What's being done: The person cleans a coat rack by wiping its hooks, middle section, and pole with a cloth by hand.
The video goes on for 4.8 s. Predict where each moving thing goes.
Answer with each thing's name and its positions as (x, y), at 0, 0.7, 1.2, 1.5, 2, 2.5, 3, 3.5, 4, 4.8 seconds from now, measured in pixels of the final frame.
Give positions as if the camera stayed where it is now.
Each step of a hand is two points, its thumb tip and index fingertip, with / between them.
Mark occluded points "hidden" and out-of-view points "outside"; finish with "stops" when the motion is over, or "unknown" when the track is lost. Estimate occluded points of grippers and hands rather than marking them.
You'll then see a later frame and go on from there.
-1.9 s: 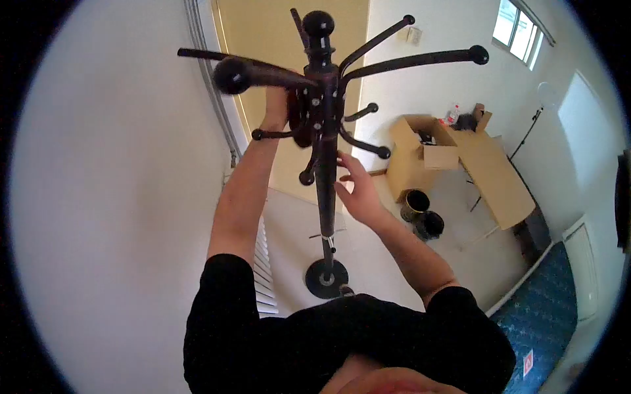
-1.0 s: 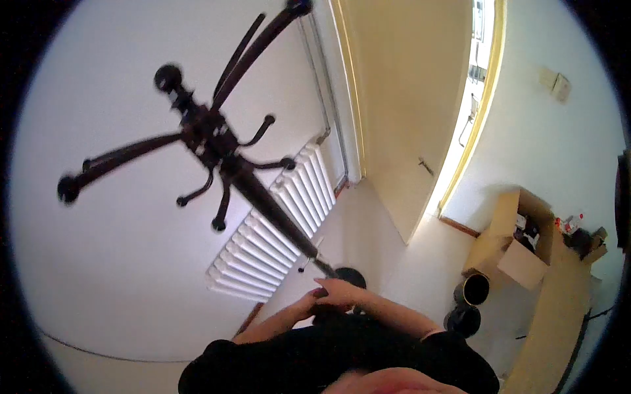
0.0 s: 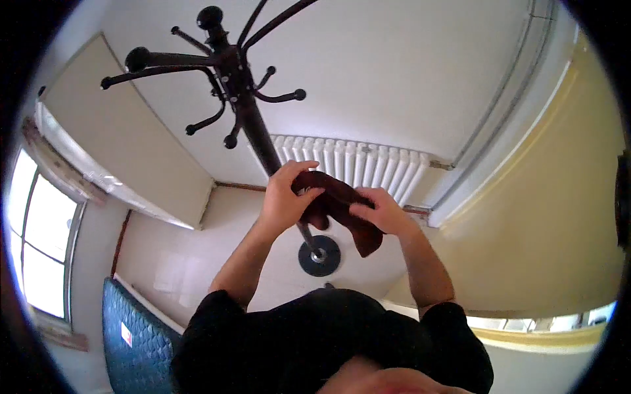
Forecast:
dark red cleaning cloth: (338, 204) (313, 66) (284, 39) (357, 24) (341, 111) (290, 120) outside (203, 54) (219, 39) (213, 47)
left hand: (317, 189)/(315, 167) (275, 87)/(266, 50) (258, 67)/(241, 31) (258, 70)/(254, 36) (282, 170)/(287, 162) (229, 171)/(226, 160) (139, 112)/(140, 99) (159, 33)/(163, 17) (192, 39)/(187, 26) (184, 67)/(182, 70)
right hand: (353, 210)/(348, 203) (301, 40)/(288, 21) (281, 11)/(255, 11) (332, 7)/outside (319, 123)/(315, 107) (264, 124)/(260, 113) (229, 9)/outside (186, 32)/(191, 19) (184, 4)/(203, 22) (216, 43)/(233, 39)

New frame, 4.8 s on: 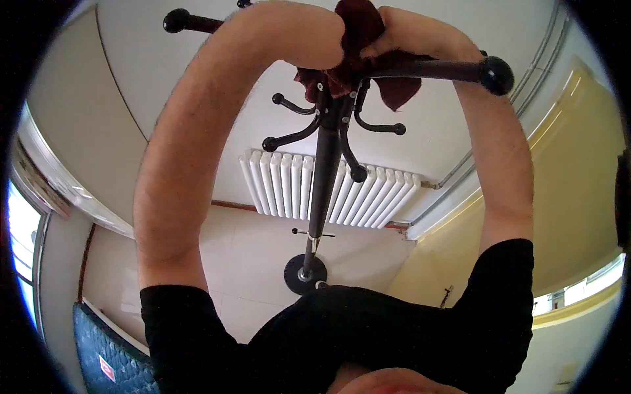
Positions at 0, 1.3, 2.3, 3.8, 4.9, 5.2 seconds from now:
dark red cleaning cloth: (359, 54) (354, 49) (357, 44) (389, 229) (323, 172) (327, 189)
left hand: (325, 61)/(305, 61) (327, 54)/(316, 57) (343, 50)/(319, 50) (241, 220)/(252, 215) (305, 158)/(303, 137) (329, 179)/(324, 159)
right hand: (358, 50)/(357, 50) (377, 67)/(361, 50) (366, 65)/(362, 62) (397, 221)/(392, 220) (316, 162)/(323, 139) (313, 188)/(322, 164)

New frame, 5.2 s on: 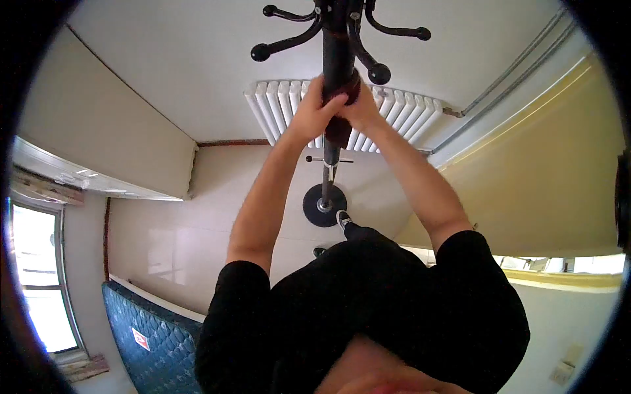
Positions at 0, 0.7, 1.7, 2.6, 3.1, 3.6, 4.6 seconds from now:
dark red cleaning cloth: (341, 108) (336, 155) (337, 137) (337, 85) (340, 87) (338, 126) (332, 152)
left hand: (343, 97)/(335, 76) (333, 155)/(329, 145) (298, 128)/(296, 129) (359, 97)/(333, 54) (358, 98)/(344, 64) (351, 125)/(338, 100) (334, 161)/(322, 157)
right hand: (325, 108)/(334, 81) (329, 158)/(333, 134) (377, 139)/(381, 114) (320, 62)/(323, 45) (322, 65)/(327, 51) (324, 106)/(325, 98) (333, 149)/(336, 140)

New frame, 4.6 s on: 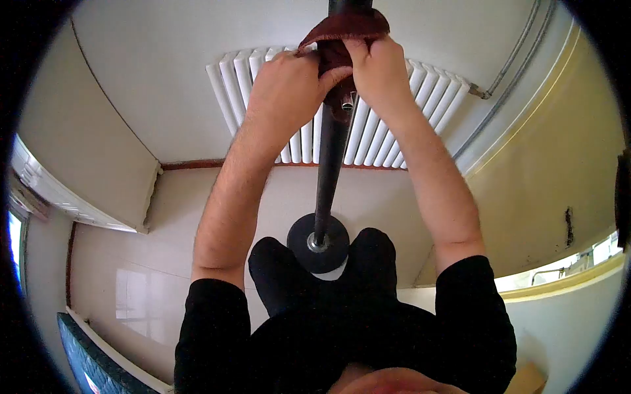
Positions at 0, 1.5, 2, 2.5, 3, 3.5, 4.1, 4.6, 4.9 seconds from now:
dark red cleaning cloth: (340, 51) (376, 145) (374, 101) (427, 107) (317, 196) (322, 84) (305, 104) (254, 168) (251, 182)
left hand: (347, 72)/(315, 74) (336, 116)/(330, 101) (330, 114)/(329, 108) (332, 122)/(325, 110) (331, 219)/(321, 192) (304, 95)/(312, 74) (297, 80)/(311, 72) (227, 154)/(253, 136) (235, 181)/(260, 155)
right hand: (345, 34)/(348, 30) (384, 135)/(392, 137) (408, 70)/(387, 62) (469, 94)/(459, 83) (318, 201)/(328, 184) (339, 163)/(340, 138) (331, 154)/(330, 137) (297, 157)/(293, 145) (280, 184)/(278, 168)

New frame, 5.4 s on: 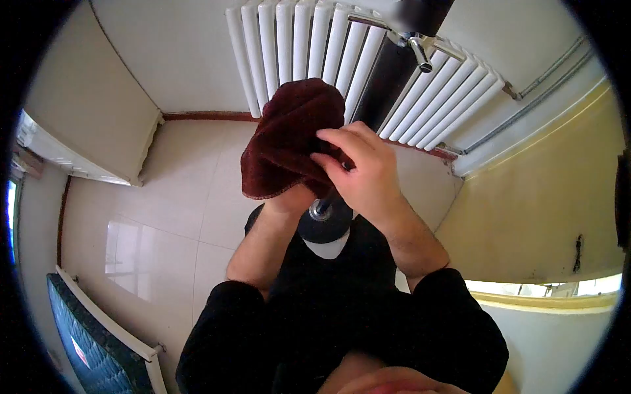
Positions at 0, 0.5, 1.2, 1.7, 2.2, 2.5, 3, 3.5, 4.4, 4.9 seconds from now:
dark red cleaning cloth: (291, 138) (321, 127) (365, 111) (370, 104) (374, 106) (375, 101) (370, 88) (377, 95) (371, 88) (373, 87)
small black ball knob: (326, 147) (467, 102) (458, 62) stops
left hand: (261, 149)/(301, 109) (343, 120)/(333, 91) (385, 89)/(381, 68) (395, 93)/(403, 68) (392, 99)/(398, 80) (404, 104)/(395, 95) (395, 66)/(377, 53) (416, 100)/(400, 61) (401, 84)/(391, 65) (403, 103)/(396, 67)
right hand: (322, 153)/(323, 130) (453, 108)/(464, 93) (449, 70)/(460, 52) (454, 70)/(460, 55) (451, 69)/(455, 54) (442, 98)/(443, 87) (394, 139)/(406, 121) (418, 84)/(398, 75) (401, 72)/(404, 50) (389, 69)/(386, 48)

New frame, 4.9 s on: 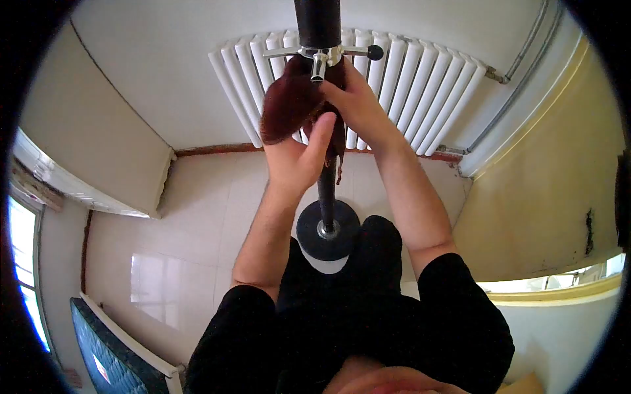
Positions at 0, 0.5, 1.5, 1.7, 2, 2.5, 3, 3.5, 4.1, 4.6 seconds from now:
dark red cleaning cloth: (299, 103) (330, 98) (329, 99) (326, 97) (326, 94) (326, 97) (325, 102) (320, 120) (324, 184) (326, 192)
left hand: (318, 110)/(304, 81) (356, 124)/(344, 92) (347, 109)/(323, 83) (349, 102)/(321, 83) (347, 101)/(320, 85) (348, 104)/(327, 89) (346, 114)/(331, 97) (340, 146)/(327, 127) (337, 191)/(331, 179) (334, 196)/(332, 191)
right hand: (314, 83)/(315, 64) (332, 72)/(314, 71) (332, 70)/(338, 66) (333, 65)/(329, 63) (311, 85)/(319, 63) (315, 83)/(310, 66) (311, 82)/(310, 73) (311, 127)/(316, 108) (317, 188)/(321, 172) (319, 195)/(324, 179)

